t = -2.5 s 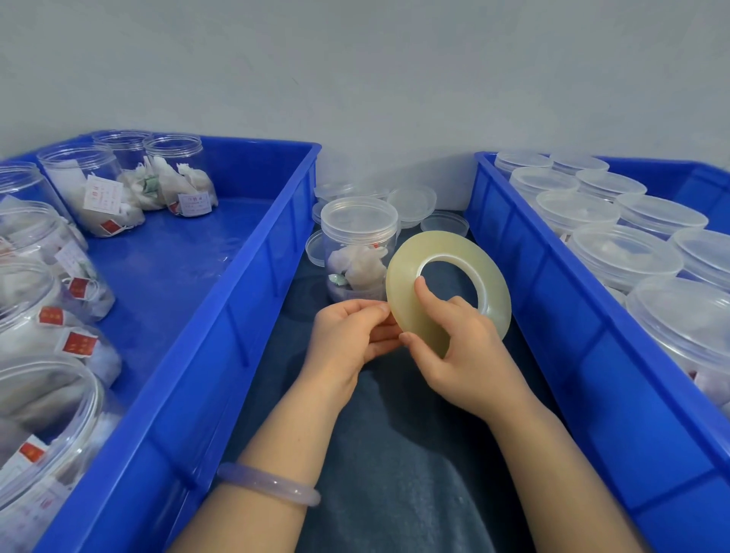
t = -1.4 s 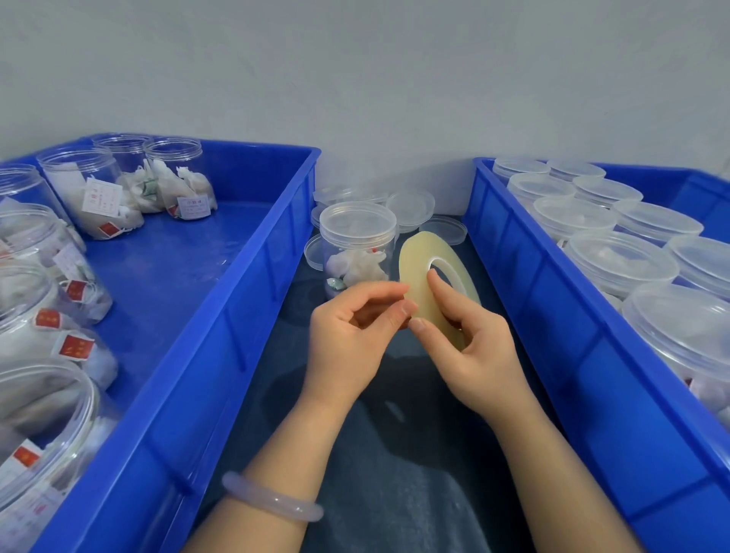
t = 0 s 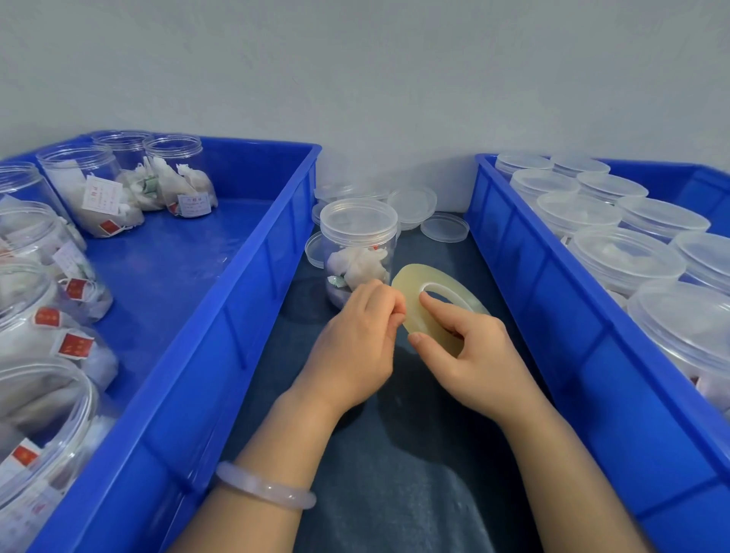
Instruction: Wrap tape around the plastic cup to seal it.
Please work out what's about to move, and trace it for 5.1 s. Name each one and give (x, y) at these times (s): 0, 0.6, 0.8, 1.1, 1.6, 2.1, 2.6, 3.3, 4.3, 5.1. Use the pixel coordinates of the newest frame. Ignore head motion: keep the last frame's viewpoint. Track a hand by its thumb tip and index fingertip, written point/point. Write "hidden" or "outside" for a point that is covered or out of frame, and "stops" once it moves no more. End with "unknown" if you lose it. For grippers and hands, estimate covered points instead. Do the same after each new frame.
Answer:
roll of clear yellowish tape: (440, 306) (438, 300) (436, 305) (438, 314) (439, 299) (439, 312) (436, 300) (438, 308) (443, 297) (441, 284)
left hand: (397, 310)/(399, 316) (408, 319)/(410, 292) (405, 317)/(405, 311) (399, 320)/(396, 324) (420, 325)/(412, 289) (408, 327)/(405, 331) (428, 325)/(420, 291) (414, 319)/(413, 322) (412, 306)/(414, 307) (386, 276)/(393, 283)
right hand: (411, 330)/(421, 282) (423, 321)/(427, 300) (418, 326)/(421, 284) (413, 333)/(416, 286) (425, 319)/(427, 293) (423, 341)/(424, 311) (446, 327)/(427, 281) (435, 333)/(423, 295) (422, 322)/(428, 272) (421, 291)/(413, 294)

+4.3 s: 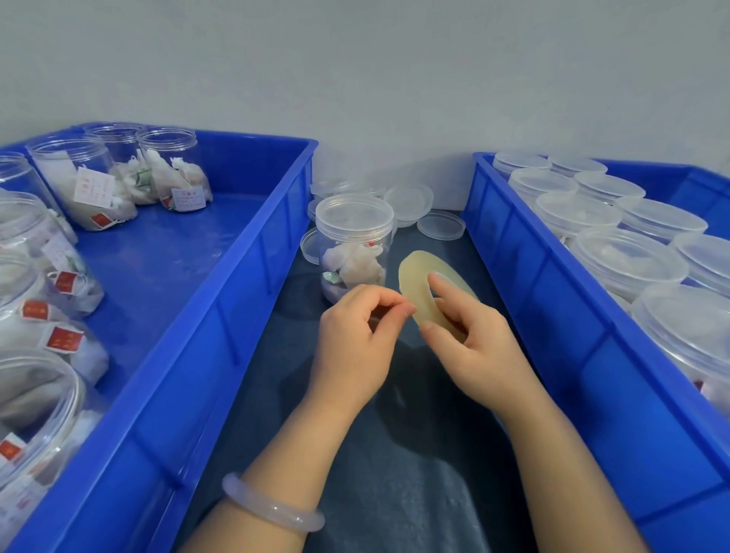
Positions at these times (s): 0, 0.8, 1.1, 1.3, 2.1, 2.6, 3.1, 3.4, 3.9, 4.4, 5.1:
roll of clear yellowish tape: (438, 294) (436, 281) (446, 246) (437, 238) (431, 243) (433, 244) (433, 242) (447, 255) (467, 296) (478, 269) (459, 251)
clear plastic cup of tea bags: (355, 247) (355, 247) (355, 247) (358, 247) (362, 258) (365, 257) (358, 262) (360, 271) (373, 268) (383, 241) (420, 360)
left hand: (407, 303)/(409, 304) (381, 273)/(388, 280) (383, 251)/(358, 191) (385, 242)/(365, 204) (380, 244)/(361, 208) (375, 246)/(363, 209) (382, 243)/(349, 204) (371, 236)/(355, 204) (394, 235)/(380, 192) (396, 203)/(377, 178) (393, 217)/(404, 242)
right hand: (417, 319)/(424, 269) (417, 288)/(409, 291) (422, 244)/(421, 249) (411, 242)/(413, 246) (387, 245)/(403, 250) (383, 246)/(403, 252) (401, 239)/(398, 213) (411, 228)/(407, 211) (421, 230)/(403, 196) (422, 223)/(411, 187) (367, 239)/(355, 245)

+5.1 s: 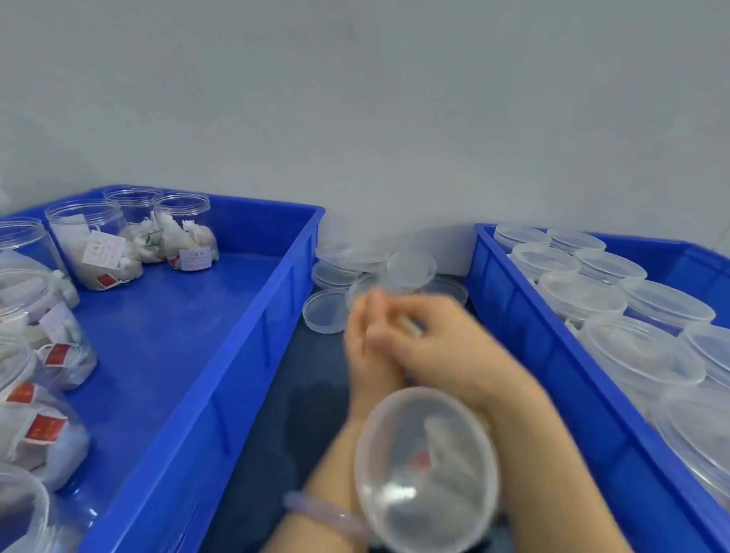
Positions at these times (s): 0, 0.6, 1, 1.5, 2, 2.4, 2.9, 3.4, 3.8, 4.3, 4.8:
roll of clear yellowish tape: (465, 341) (452, 324) (470, 373) (502, 396) (488, 393) (469, 390) (497, 400) (495, 383) (493, 410) (472, 392) (472, 391)
clear plastic cup of tea bags: (427, 473) (441, 433) (408, 443) (358, 392) (351, 386) (361, 403) (377, 386) (367, 386) (373, 381) (369, 367) (372, 376)
left hand: (397, 297)/(407, 321) (298, 261)/(331, 287) (426, 406)/(442, 330) (418, 388)/(364, 325) (394, 367)/(348, 336) (382, 386)/(358, 334) (407, 336)/(389, 293) (387, 328)/(376, 304) (404, 338)/(393, 299) (396, 311)/(365, 279) (414, 331)/(374, 289)
right hand: (371, 327)/(359, 332) (420, 294)/(413, 281) (421, 299)/(414, 291) (426, 343)/(437, 353) (418, 349)/(435, 364) (395, 367)/(405, 354) (405, 338)/(405, 327) (415, 342)/(412, 312) (405, 336)/(400, 334) (392, 343)/(382, 312) (389, 326)/(390, 308)

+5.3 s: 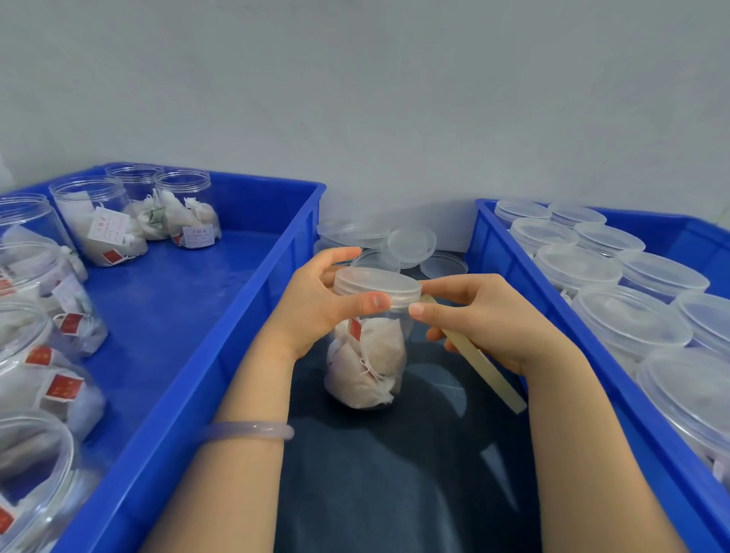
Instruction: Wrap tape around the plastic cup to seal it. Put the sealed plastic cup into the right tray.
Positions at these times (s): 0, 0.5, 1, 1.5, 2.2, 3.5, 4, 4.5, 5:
roll of clear yellowish tape: (474, 356) (457, 351) (454, 366) (395, 404) (458, 378) stops
clear plastic cup of tea bags: (370, 339) (361, 351) (357, 350) (357, 322) (365, 325) stops
left hand: (397, 307)/(366, 247) (423, 359)/(406, 275) (403, 340)/(401, 289) (387, 287)/(378, 266) (321, 257)/(350, 266) (320, 266)/(352, 271) stops
right hand: (404, 308)/(398, 289) (382, 327)/(380, 282) (393, 353)/(424, 310) (368, 441)/(383, 396) (397, 308)/(396, 286) (397, 310)/(399, 303) (400, 313)/(398, 303) (414, 314)/(406, 324) (415, 317)/(401, 317)

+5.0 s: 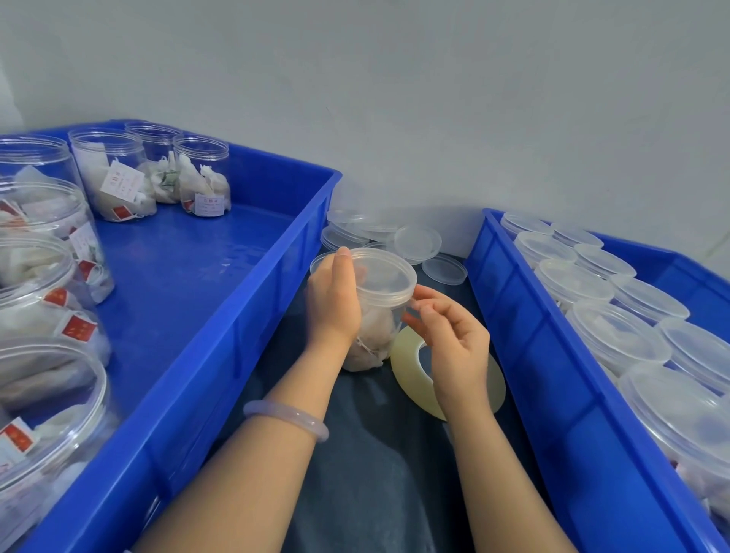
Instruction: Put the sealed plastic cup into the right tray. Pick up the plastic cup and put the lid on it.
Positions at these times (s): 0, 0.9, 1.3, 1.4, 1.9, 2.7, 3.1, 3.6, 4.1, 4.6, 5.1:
clear plastic cup of tea bags: (373, 310) (369, 313) (370, 315) (385, 296) outside outside hidden hidden hidden hidden hidden
clear plastic cup of tea bags: (43, 438) (43, 438) (43, 438) (43, 438) (43, 438) (43, 438) (43, 438) outside (384, 379) (357, 325) (360, 321)
translucent round plastic lid: hidden hidden hidden hidden (378, 264) (378, 264) (378, 264) (378, 264) (378, 261) (379, 258) (411, 247)
left hand: (336, 249)/(363, 260) (350, 254)/(371, 240) (353, 255)/(371, 249) (367, 230)/(387, 225) outside outside (564, 290)/(601, 217) (62, 331)/(78, 344) (402, 245)/(397, 226) (347, 258)/(368, 245) (336, 253)/(362, 244)
right hand: (420, 308)/(408, 306) (418, 238)/(392, 246) (400, 263)/(397, 247) (413, 244)/(409, 220) outside outside (569, 328)/(534, 314) (87, 340)/(92, 343) (413, 303)/(399, 326) (383, 283)/(379, 265) (430, 234)/(427, 229)

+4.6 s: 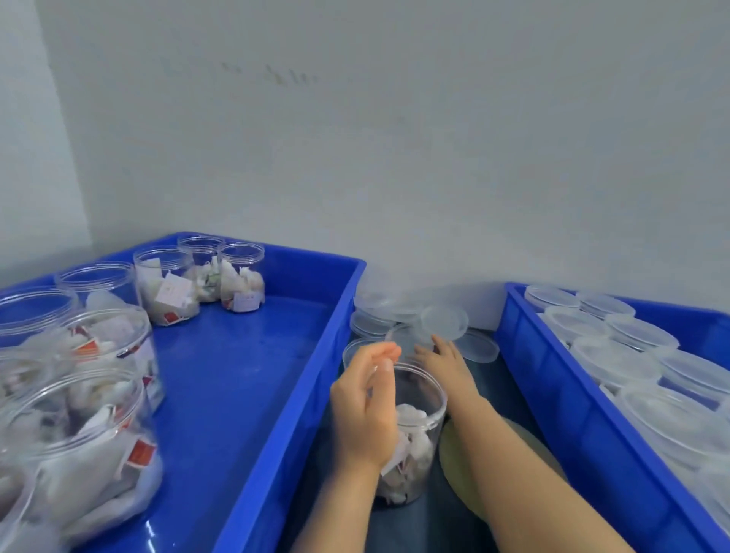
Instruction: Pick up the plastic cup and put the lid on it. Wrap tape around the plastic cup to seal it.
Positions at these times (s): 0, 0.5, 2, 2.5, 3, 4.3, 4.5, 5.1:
clear plastic cup of tea bags: (403, 436) (405, 429) (405, 437) (408, 437) (415, 442) (418, 449) (410, 441) (410, 434)
translucent round plastic lid: (408, 342) (441, 334) (408, 387) (410, 379) (419, 391) (421, 401) (415, 396) (412, 388)
left hand: (385, 361)/(403, 346) (374, 357)/(396, 343) (373, 367)/(402, 366) (380, 402)/(386, 390) (394, 401)/(402, 405) (381, 371)/(413, 380) (380, 367)/(408, 381) (361, 376)/(388, 399)
right hand: (415, 368)/(409, 349) (458, 322)/(454, 316) (377, 410)/(371, 380) (369, 392)/(376, 361) (389, 415)/(383, 365) (396, 449)/(405, 378) (363, 423)/(423, 374) (373, 400)/(413, 338)

